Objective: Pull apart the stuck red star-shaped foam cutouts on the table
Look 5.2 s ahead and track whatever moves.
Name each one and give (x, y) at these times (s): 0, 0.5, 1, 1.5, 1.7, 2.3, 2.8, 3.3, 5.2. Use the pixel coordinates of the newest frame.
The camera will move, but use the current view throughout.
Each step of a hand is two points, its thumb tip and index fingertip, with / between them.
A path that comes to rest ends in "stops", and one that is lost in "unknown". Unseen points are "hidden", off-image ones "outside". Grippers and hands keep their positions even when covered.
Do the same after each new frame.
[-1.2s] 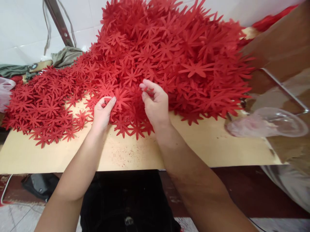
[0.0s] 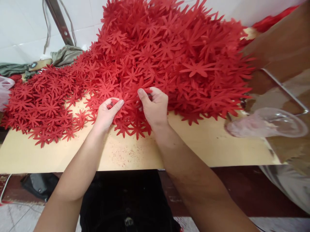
red star-shaped foam cutout stack: (126, 99) (122, 99) (127, 99) (122, 100) (121, 99) (120, 99) (123, 98) (113, 97) hidden
left hand: (127, 99)/(120, 103) (118, 97)/(113, 99) (127, 102)/(128, 101) (126, 103)/(122, 96) (124, 101)/(120, 99) (119, 99)/(116, 95) (125, 103)/(120, 96) (117, 97)/(111, 101) (122, 107)/(119, 93)
right hand: (138, 88)/(140, 97) (134, 95)/(136, 83) (127, 97)/(127, 99) (132, 97)/(135, 81) (121, 104)/(121, 99) (122, 104)/(126, 92) (126, 103)/(125, 98) (132, 95)/(131, 95) (80, 129)/(80, 117)

